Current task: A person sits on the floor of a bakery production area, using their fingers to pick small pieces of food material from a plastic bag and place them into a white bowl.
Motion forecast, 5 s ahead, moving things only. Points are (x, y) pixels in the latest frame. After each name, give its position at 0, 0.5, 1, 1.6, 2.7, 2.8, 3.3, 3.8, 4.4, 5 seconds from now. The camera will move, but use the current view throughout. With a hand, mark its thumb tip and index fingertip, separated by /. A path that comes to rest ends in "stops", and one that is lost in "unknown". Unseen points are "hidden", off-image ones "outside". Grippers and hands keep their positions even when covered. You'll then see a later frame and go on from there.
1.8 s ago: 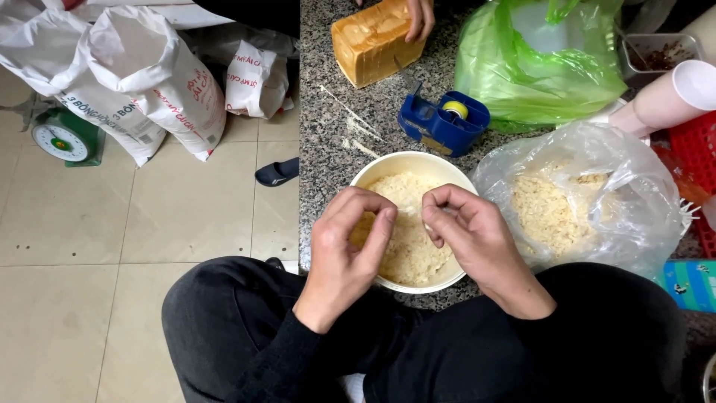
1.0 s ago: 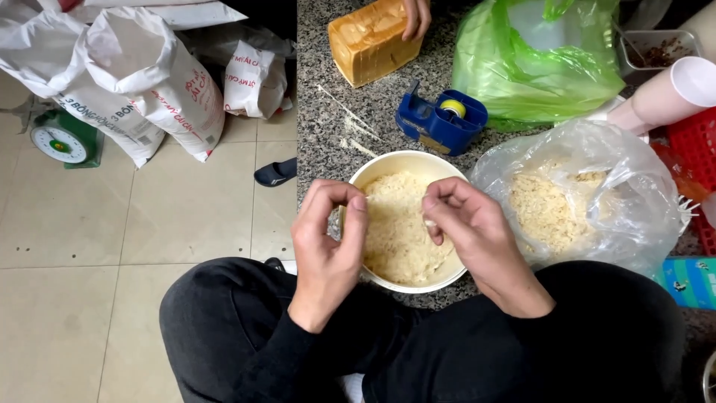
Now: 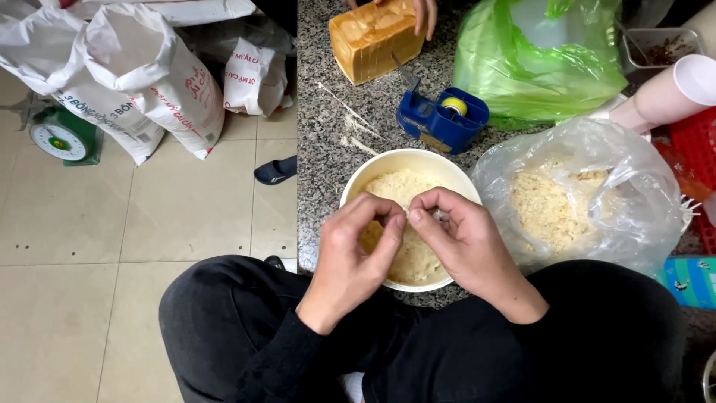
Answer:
clump of pale shredded food: (406, 214) (440, 211) (450, 211) (418, 215) (427, 196) (426, 196) (411, 210) (405, 212) (405, 208) (418, 223)
left hand: (400, 218)/(402, 223) (383, 208)/(391, 214) (359, 198)/(367, 205) (400, 222)/(398, 208) (364, 197)/(374, 186) (363, 197)/(373, 186) (381, 204)/(386, 207) (390, 211)/(394, 209) (403, 216)/(398, 210) (410, 223)/(405, 218)
right hand: (414, 216)/(405, 216) (417, 211)/(410, 212) (424, 211)/(419, 211) (417, 226)/(405, 186) (433, 197)/(424, 198) (432, 197)/(424, 198) (419, 210)/(409, 212) (415, 212)/(407, 219) (420, 210)/(410, 214) (422, 216)/(404, 184)

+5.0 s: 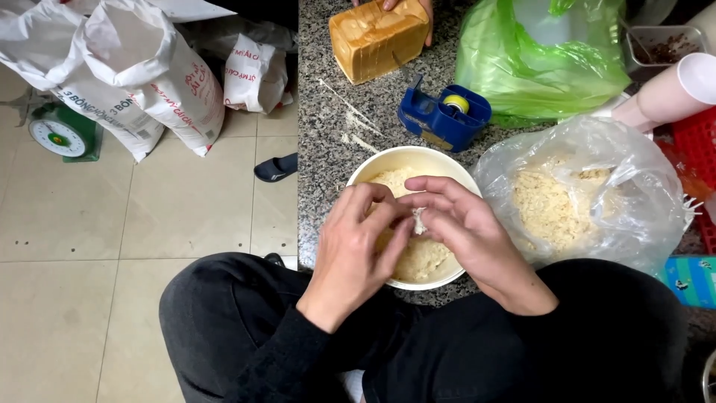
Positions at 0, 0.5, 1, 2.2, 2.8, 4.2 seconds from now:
clump of pale shredded food: (418, 221) (406, 211) (406, 207) (404, 214) (420, 218) (415, 212)
left hand: (411, 221)/(406, 215) (396, 206)/(395, 213) (397, 208)/(397, 213) (390, 208)/(389, 215) (406, 221)/(399, 202) (387, 204)/(387, 212)
right hand: (423, 213)/(405, 181) (407, 224)/(402, 208) (415, 214)/(408, 209) (413, 223)/(408, 224) (442, 188)/(405, 177) (414, 220)/(411, 188)

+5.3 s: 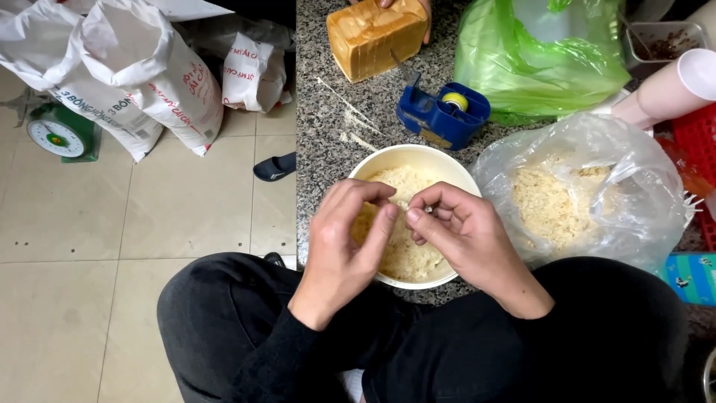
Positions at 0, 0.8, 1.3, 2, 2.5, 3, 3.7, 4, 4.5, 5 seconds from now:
clump of pale shredded food: (403, 206) (406, 207) (407, 211) (408, 217) (406, 216) (402, 209) (411, 209) (425, 229) (406, 210) (416, 201)
left hand: (394, 204)/(394, 199) (390, 207)/(392, 202) (393, 209)/(395, 215) (401, 216)/(400, 223) (398, 217)/(397, 222) (393, 212)/(394, 217) (405, 213)/(402, 215) (391, 204)/(389, 204) (401, 209)/(402, 208) (380, 198)/(385, 204)
right hand: (413, 217)/(407, 215) (417, 213)/(412, 216) (419, 207)/(411, 210) (415, 217)/(409, 215) (411, 218)/(407, 223) (413, 216)/(405, 213) (416, 212)/(405, 214) (440, 187)/(401, 181) (415, 217)/(403, 192) (423, 205)/(418, 188)

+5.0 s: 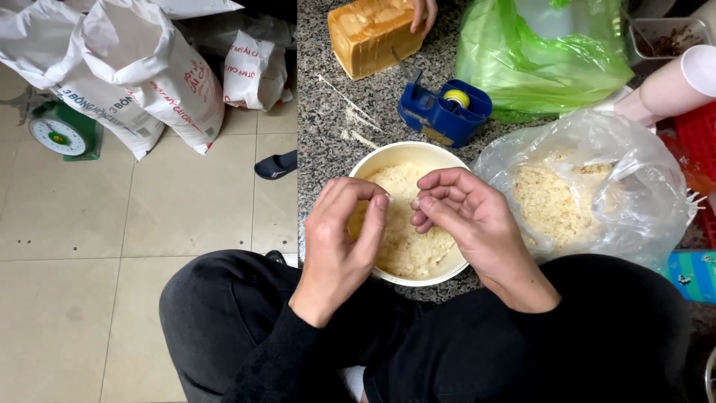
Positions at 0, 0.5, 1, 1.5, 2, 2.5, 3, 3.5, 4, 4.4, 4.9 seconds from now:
clump of pale shredded food: (417, 198) (407, 204) (407, 206) (399, 200) (408, 200) (409, 206) (414, 208) (411, 210) (411, 206) (416, 208) (407, 208)
left hand: (381, 195)/(386, 202) (397, 205)/(399, 206) (399, 208)/(401, 208) (386, 200)/(393, 198) (405, 218)/(402, 210) (407, 209)/(403, 214) (395, 203)/(397, 207) (404, 211)/(404, 216) (404, 212)/(404, 214) (387, 201)/(392, 211) (405, 212)/(404, 216)
right hand: (425, 202)/(419, 185) (419, 212)/(411, 195) (417, 213)/(409, 197) (424, 201)/(414, 181) (445, 193)/(409, 170) (413, 213)/(409, 203) (422, 207)/(416, 211) (422, 206)/(413, 213) (415, 214)/(412, 212) (420, 207)/(414, 208) (413, 215)/(406, 216)

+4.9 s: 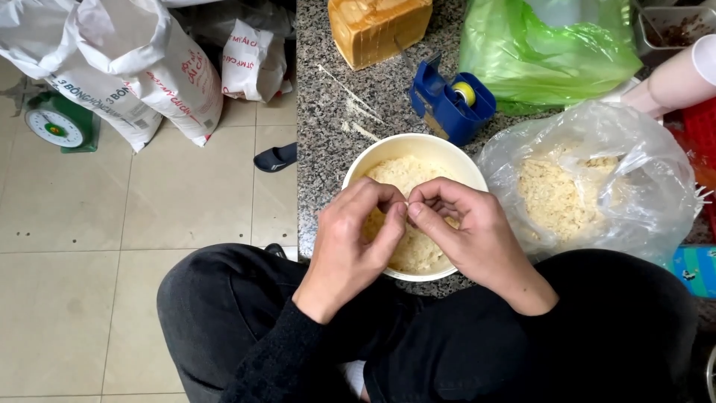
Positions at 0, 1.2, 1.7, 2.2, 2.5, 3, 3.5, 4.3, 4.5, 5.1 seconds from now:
clump of pale shredded food: hidden hidden hidden hidden hidden hidden (537, 204) (546, 174) (555, 163) (421, 190)
left hand: (404, 207)/(403, 211) (384, 190)/(388, 188) (446, 238)/(438, 177) (436, 233)/(430, 181) (391, 194)/(388, 186) (393, 199)/(391, 187) (403, 206)/(405, 199) (410, 207)/(407, 203) (411, 209)/(408, 204) (392, 193)/(393, 169)
right hand: (412, 210)/(405, 211) (437, 181)/(427, 175) (466, 169)/(424, 159) (452, 178)/(420, 165) (472, 170)/(455, 159) (562, 165)/(542, 159) (537, 221)/(534, 206) (557, 179)/(545, 166) (572, 164)/(550, 153) (432, 192)/(415, 180)

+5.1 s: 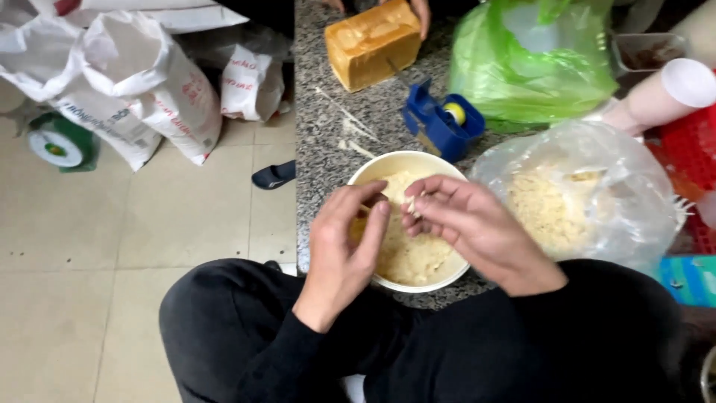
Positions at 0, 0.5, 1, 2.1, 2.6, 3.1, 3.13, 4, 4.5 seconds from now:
clump of pale shredded food: (413, 205) (398, 211) (398, 205) (411, 206) (406, 208) (396, 209) (397, 208) (401, 209) (419, 224)
left hand: (385, 208)/(386, 186) (383, 209)/(392, 197) (384, 207)/(392, 191) (374, 200)/(381, 200) (367, 199)/(374, 202) (384, 207)/(388, 208) (381, 206)/(386, 206) (394, 214)/(395, 210) (368, 199)/(375, 207)
right hand: (423, 208)/(407, 195) (407, 211)/(396, 200) (406, 209)/(398, 208) (414, 199)/(402, 206) (409, 205)/(400, 212) (408, 205)/(396, 212) (409, 203)/(397, 210) (409, 205)/(400, 187) (415, 199)/(401, 188)

